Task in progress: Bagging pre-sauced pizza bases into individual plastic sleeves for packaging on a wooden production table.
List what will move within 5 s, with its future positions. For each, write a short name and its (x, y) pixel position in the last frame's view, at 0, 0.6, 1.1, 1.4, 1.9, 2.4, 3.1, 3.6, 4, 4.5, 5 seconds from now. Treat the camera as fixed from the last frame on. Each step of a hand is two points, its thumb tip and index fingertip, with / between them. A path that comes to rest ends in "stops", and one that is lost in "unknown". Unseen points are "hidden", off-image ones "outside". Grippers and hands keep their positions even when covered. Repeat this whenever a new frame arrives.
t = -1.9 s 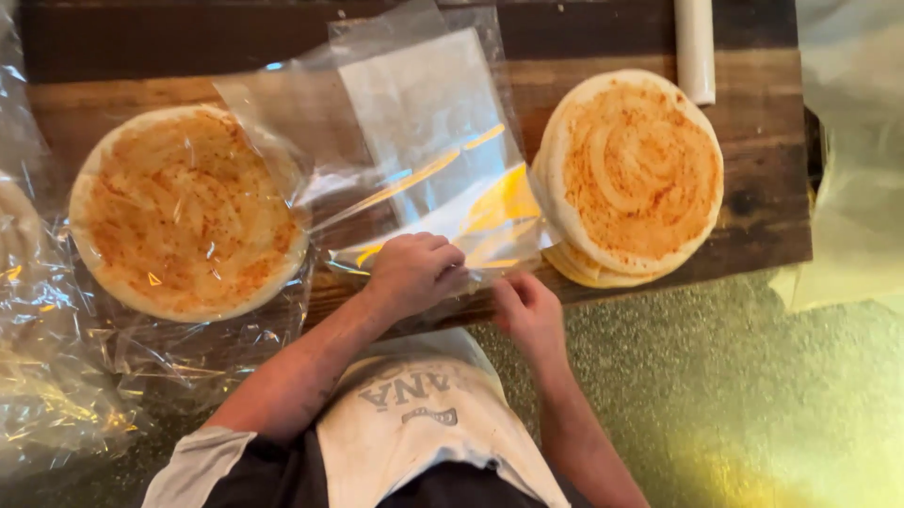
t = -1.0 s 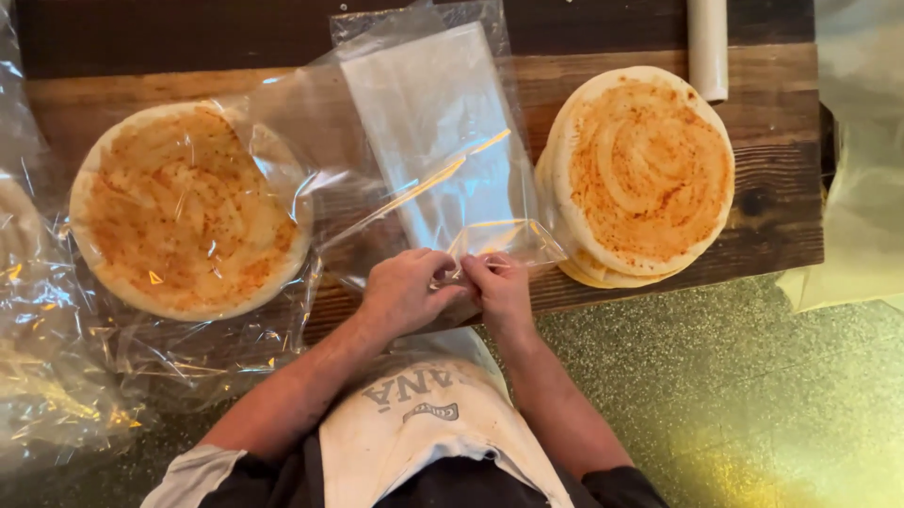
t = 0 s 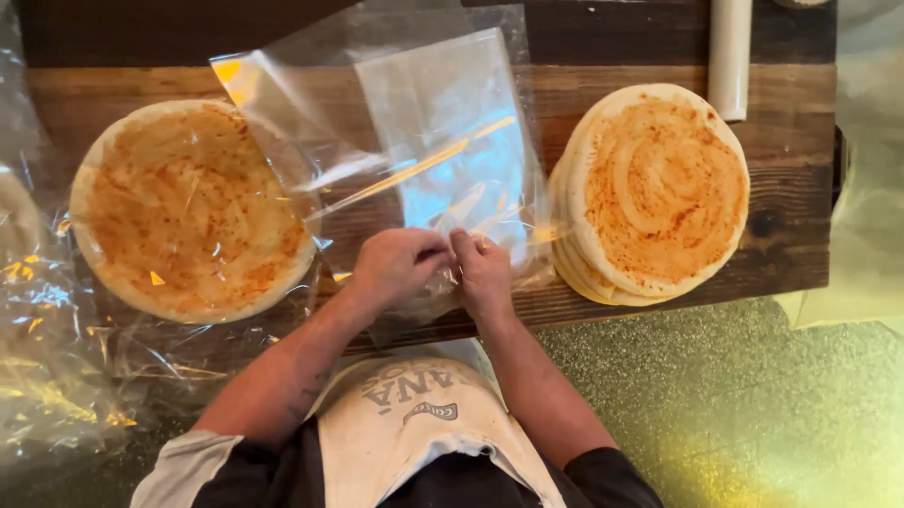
sauced pizza base: (658, 189) (658, 189) (658, 189) (658, 189) (712, 197) (437, 349) (422, 278) (427, 185) (58, 132) (188, 201) (175, 194)
clear plastic sleeve: (381, 158) (381, 156) (418, 164) (432, 168) (426, 181) (415, 155) (431, 170) (428, 216) (84, 213) (201, 240) (180, 229)
left hand: (448, 258)/(447, 243) (438, 214)/(444, 195) (385, 207)/(389, 212) (379, 200)/(396, 187) (414, 199)/(399, 217) (427, 208)/(424, 206) (329, 236)/(326, 232) (223, 119)/(198, 142) outside (224, 318)/(195, 270) (443, 329)/(442, 302)
right hand: (450, 233)/(455, 257) (456, 224)/(472, 190) (491, 234)/(491, 213) (529, 264)/(565, 222) (766, 259)/(810, 236) (530, 328)/(542, 296) (521, 293)/(525, 297) (567, 305)/(585, 313) (392, 408)/(386, 409) (293, 301)/(258, 256) (491, 313)/(501, 295)

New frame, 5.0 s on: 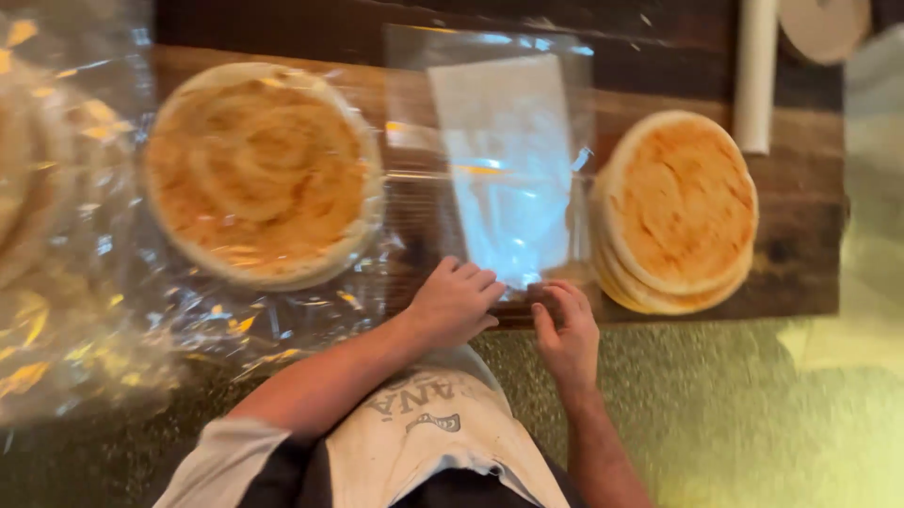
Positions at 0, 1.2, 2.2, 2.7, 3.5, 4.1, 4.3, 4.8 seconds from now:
sauced pizza base: (682, 202) (682, 202) (682, 202) (682, 202) (772, 205) (474, 265) (475, 266) (493, 246)
clear plastic sleeve: (490, 167) (487, 182) (483, 161) (504, 159) (495, 185) (491, 144) (495, 129) (492, 209)
left hand: (484, 319)/(489, 292) (519, 282)/(519, 280) (459, 205)/(458, 198) (474, 198)/(473, 204) (505, 184)/(489, 199) (471, 217)/(467, 210) (427, 195)/(432, 187) (402, 299)/(402, 302)
right hand: (532, 306)/(543, 290) (524, 292)/(518, 290) (547, 233)/(550, 236) (538, 259)/(549, 252) (823, 281)/(867, 254) (538, 272)/(565, 250) (541, 221)/(560, 209) (578, 337)/(570, 329)

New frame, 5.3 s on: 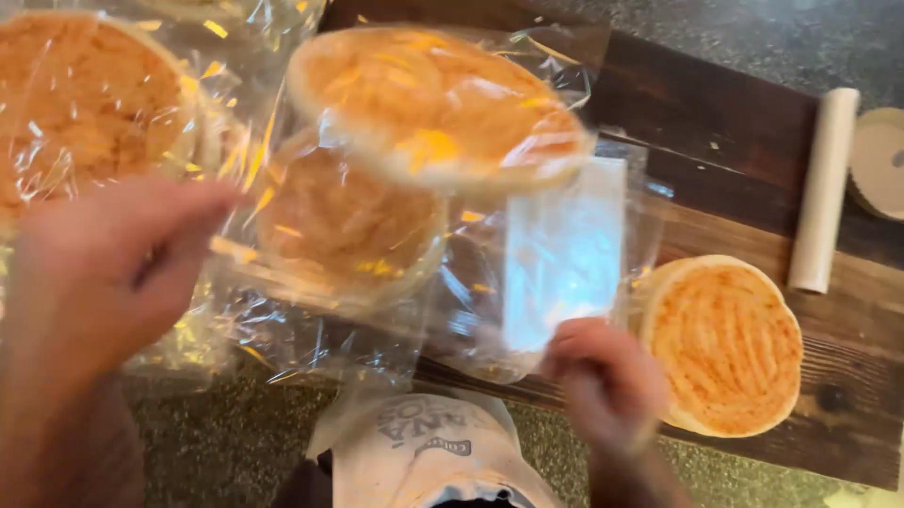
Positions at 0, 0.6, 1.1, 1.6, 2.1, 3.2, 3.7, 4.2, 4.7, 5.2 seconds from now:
sauced pizza base: (441, 107) (337, 200) stops
clear plastic sleeve: (424, 155) (332, 227) stops
clear plastic sleeve: hidden (547, 250) (532, 250) (541, 266) (550, 241) (543, 260) (537, 260) (544, 254) (555, 253) (568, 234)
left hand: (219, 213)/(243, 196) (423, 326)/(425, 281) (540, 359)/(534, 354) (546, 384)/(547, 365) (571, 343)/(567, 346) (547, 342)/(546, 341) (544, 362)/(533, 357) (547, 373)/(548, 361) (557, 367)/(554, 350) (595, 246)/(602, 244)
right hand: (575, 352)/(560, 357) (472, 363)/(476, 353) (559, 427)/(555, 427) (549, 382)/(547, 386) (572, 395)/(568, 393) (554, 350)/(547, 363) (556, 350)/(553, 352) (569, 353)/(563, 354) (562, 346)/(561, 355) (567, 342)/(600, 339)

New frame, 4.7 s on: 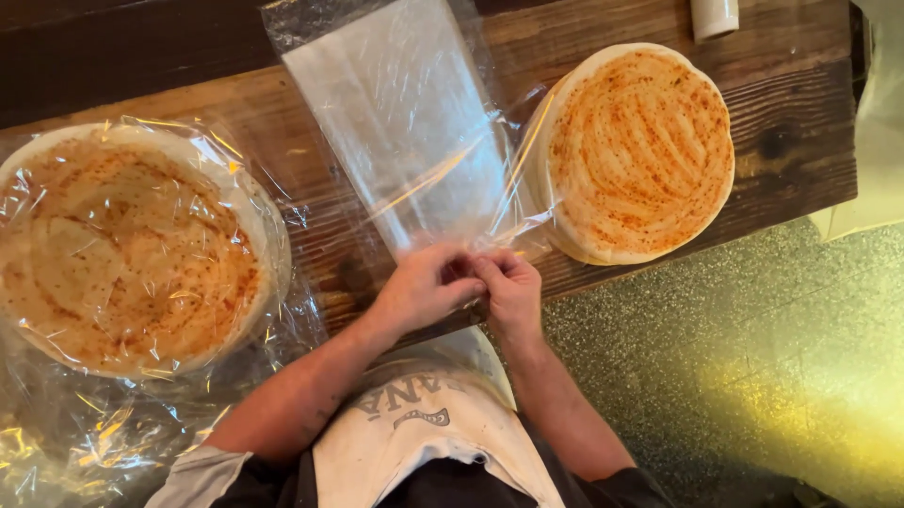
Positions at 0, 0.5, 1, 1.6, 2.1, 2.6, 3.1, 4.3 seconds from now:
sauced pizza base: (637, 151) (637, 151) (637, 151) (719, 152) (458, 280) (428, 270) (435, 276) outside
clear plastic sleeve: (410, 169) (391, 155) (383, 142) (383, 169) (345, 129) (341, 110) (343, 97) (92, 263)
left hand: (479, 287)/(470, 268) (430, 153)/(437, 145) (349, 203)/(359, 200) (410, 214)/(400, 206) (396, 188)/(400, 185) (363, 228)/(369, 218) (310, 222)/(315, 228) unknown
right hand: (480, 254)/(484, 264) (453, 284)/(484, 264) (509, 224)/(517, 194) (796, 207)/(851, 166) (543, 305)/(560, 280) (485, 195)/(522, 158) (490, 152)/(499, 145) (744, 385)/(698, 329)

